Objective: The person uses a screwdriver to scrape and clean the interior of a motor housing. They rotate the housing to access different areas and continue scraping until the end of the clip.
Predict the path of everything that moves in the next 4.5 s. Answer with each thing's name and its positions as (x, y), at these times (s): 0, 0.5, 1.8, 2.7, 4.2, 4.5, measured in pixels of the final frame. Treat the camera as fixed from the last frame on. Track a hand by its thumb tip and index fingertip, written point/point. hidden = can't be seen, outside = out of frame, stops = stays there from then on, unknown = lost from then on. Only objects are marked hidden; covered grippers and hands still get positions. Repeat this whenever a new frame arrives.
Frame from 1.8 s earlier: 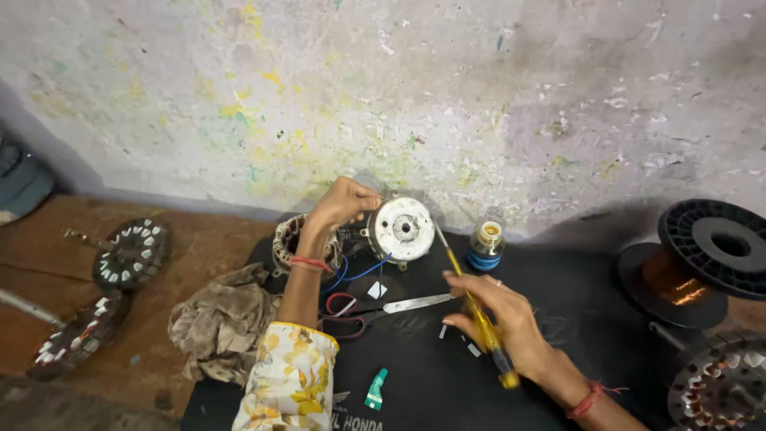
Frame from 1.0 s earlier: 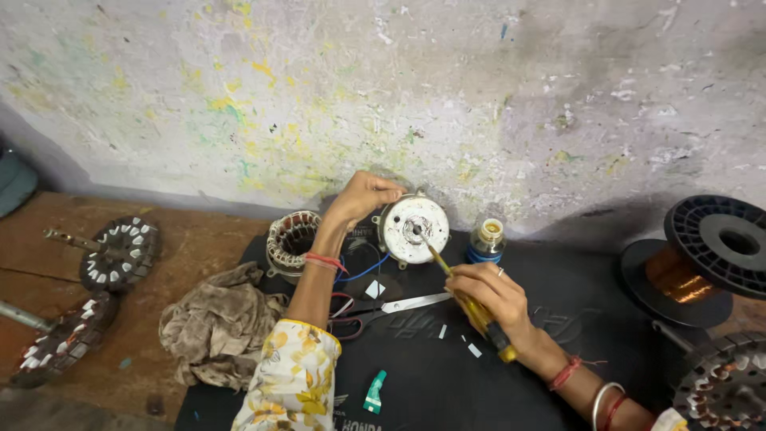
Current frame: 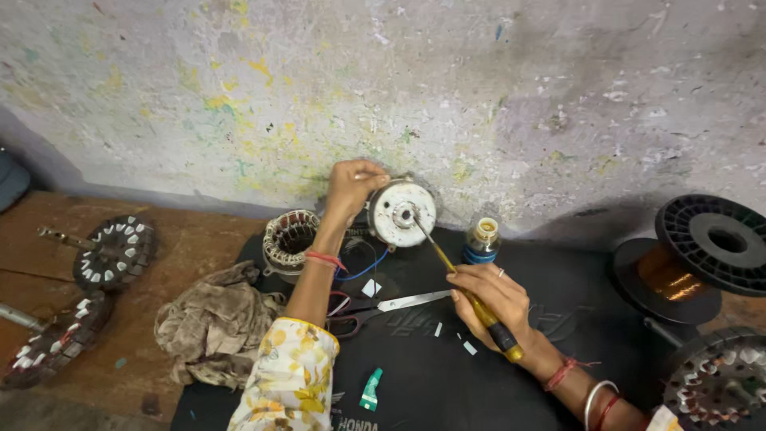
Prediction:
yellow and black screwdriver: (470, 295) (464, 290) (442, 273) (461, 275) (462, 290) (471, 283)
right hand: (454, 290)/(455, 275) (446, 281)/(445, 269) (427, 270)/(425, 249) (447, 272)/(448, 255) (445, 283)/(444, 268) (452, 276)/(451, 263)

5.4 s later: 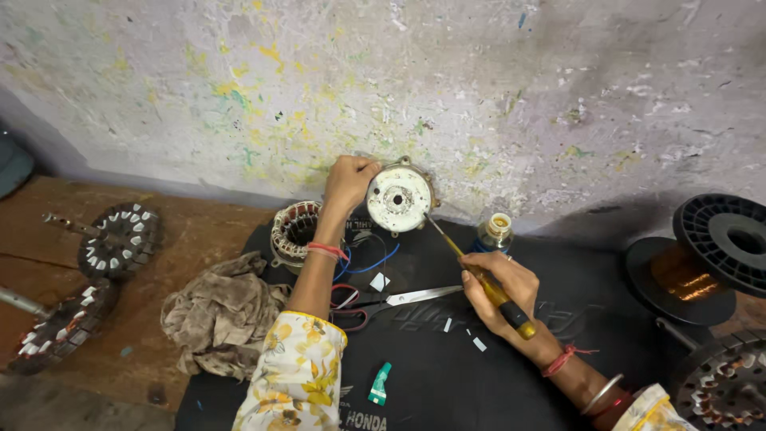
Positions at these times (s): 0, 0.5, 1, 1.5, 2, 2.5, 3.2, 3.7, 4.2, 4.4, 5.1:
round metal motor end cover: (399, 199) (401, 199) (404, 200) (398, 193) (408, 186) (330, 146) (289, 144) (304, 144) (356, 169) (382, 180) (368, 169)
yellow and black screwdriver: (483, 279) (481, 281) (482, 279) (491, 271) (511, 288) (515, 299) (465, 352) outside (597, 420) stops
left hand: (379, 164)/(377, 167) (379, 161)/(376, 175) (386, 165)/(388, 173) (389, 160)/(389, 162) (404, 197)/(396, 183) (317, 190)/(321, 183) (290, 191)/(285, 181) (305, 194)/(299, 185) (350, 222)/(348, 215) (369, 230)/(370, 223) (354, 223)/(364, 211)
right hand: (467, 269)/(466, 258) (465, 271)/(464, 260) (467, 270)/(468, 258) (478, 262)/(478, 250) (491, 273)/(486, 265) (495, 276)/(491, 269) (487, 352)/(467, 330) (694, 353)/(715, 340) (539, 299)/(570, 289) (480, 187)/(486, 176) (405, 145)/(412, 142)

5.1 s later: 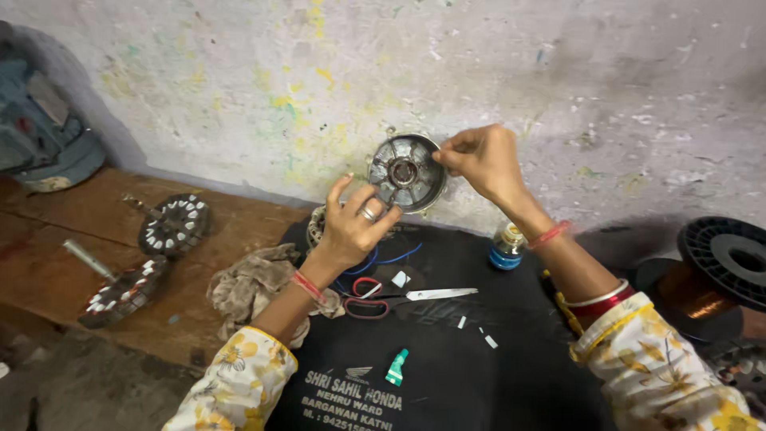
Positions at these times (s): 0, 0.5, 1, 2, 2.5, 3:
round metal motor end cover: (406, 172) (326, 148) (297, 178) (301, 181) (301, 182) (287, 176)
left hand: (390, 218)/(400, 207) (257, 183)/(253, 175) (260, 189)/(262, 180) (266, 193)/(267, 183) (268, 195)/(268, 185) (246, 163)/(245, 177)
right hand: (438, 155)/(444, 153) (349, 124)/(348, 120) (306, 153)/(305, 148) (305, 159)/(304, 152) (304, 162)/(305, 149) (345, 147)/(365, 154)

